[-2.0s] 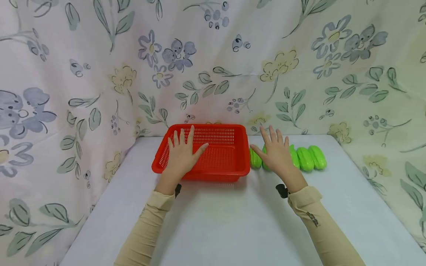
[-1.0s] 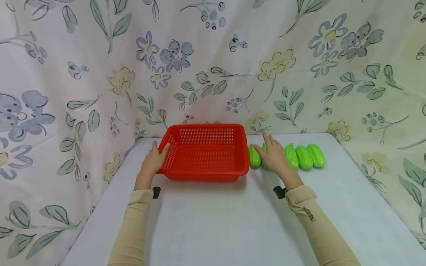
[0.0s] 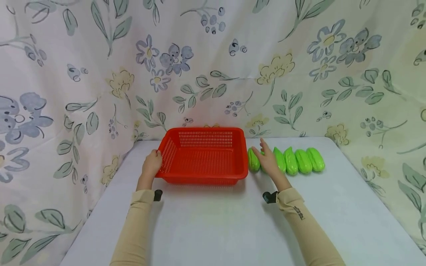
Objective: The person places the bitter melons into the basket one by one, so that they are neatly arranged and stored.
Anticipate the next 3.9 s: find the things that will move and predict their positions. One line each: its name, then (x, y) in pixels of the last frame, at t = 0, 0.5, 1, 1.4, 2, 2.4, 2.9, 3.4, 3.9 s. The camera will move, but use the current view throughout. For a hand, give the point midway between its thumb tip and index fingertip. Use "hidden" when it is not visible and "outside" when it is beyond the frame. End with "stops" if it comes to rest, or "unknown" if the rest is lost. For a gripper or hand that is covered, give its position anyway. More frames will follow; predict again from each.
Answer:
green bitter melon: (254, 160) (254, 160) (254, 160) (251, 158) (251, 157) (251, 156) (253, 152) (253, 148) (254, 140)
right hand: (258, 142) (254, 146) (254, 147) (253, 149) (251, 153) (252, 152) (255, 147) (257, 142) (257, 134)

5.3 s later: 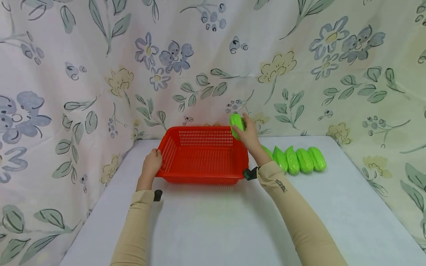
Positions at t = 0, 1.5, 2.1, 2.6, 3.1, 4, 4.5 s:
green bitter melon: (237, 126) (194, 132) (181, 138) (179, 144) (176, 152) (175, 166) (175, 167)
right hand: (238, 119) (193, 125) (181, 130) (178, 136) (174, 145) (170, 158) (172, 159)

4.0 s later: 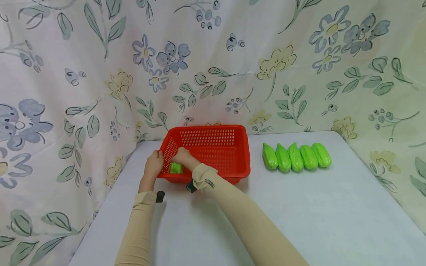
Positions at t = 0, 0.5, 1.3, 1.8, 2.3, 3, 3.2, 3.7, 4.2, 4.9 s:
right hand: (171, 158) (173, 159) (175, 159) (175, 160) (180, 155) (188, 148) (191, 145) (200, 139) (219, 132) (248, 131)

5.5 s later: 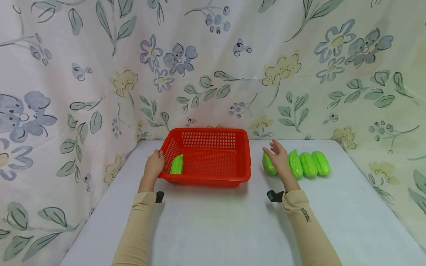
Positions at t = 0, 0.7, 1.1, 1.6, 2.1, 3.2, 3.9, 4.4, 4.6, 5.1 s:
green bitter melon: (269, 163) (269, 163) (265, 161) (263, 160) (263, 160) (267, 152) (264, 141) (256, 135) (253, 134) (241, 133)
right hand: (269, 143) (270, 149) (268, 151) (265, 152) (264, 154) (269, 146) (265, 135) (257, 129) (253, 127) (241, 126)

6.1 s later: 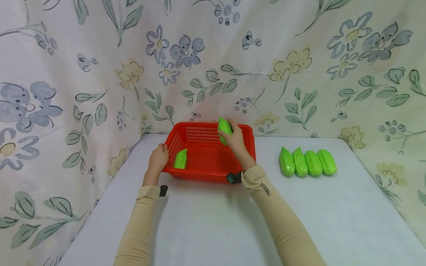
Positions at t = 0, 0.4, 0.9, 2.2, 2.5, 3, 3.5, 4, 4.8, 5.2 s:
green bitter melon: (224, 132) (215, 133) (203, 137) (196, 154) (194, 158) (193, 163) stops
right hand: (223, 125) (212, 126) (200, 130) (190, 152) (187, 156) (189, 158) (187, 155) (189, 152) (192, 152) (194, 152)

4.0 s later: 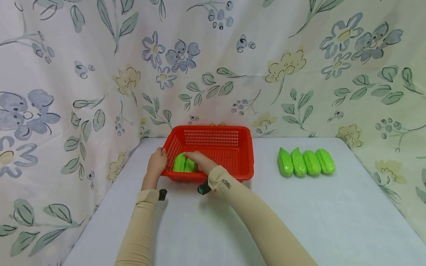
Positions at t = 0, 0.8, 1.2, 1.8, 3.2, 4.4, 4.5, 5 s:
right hand: (187, 155) (190, 155) (192, 155) (189, 156) (199, 147) (212, 138) (215, 137) (228, 133)

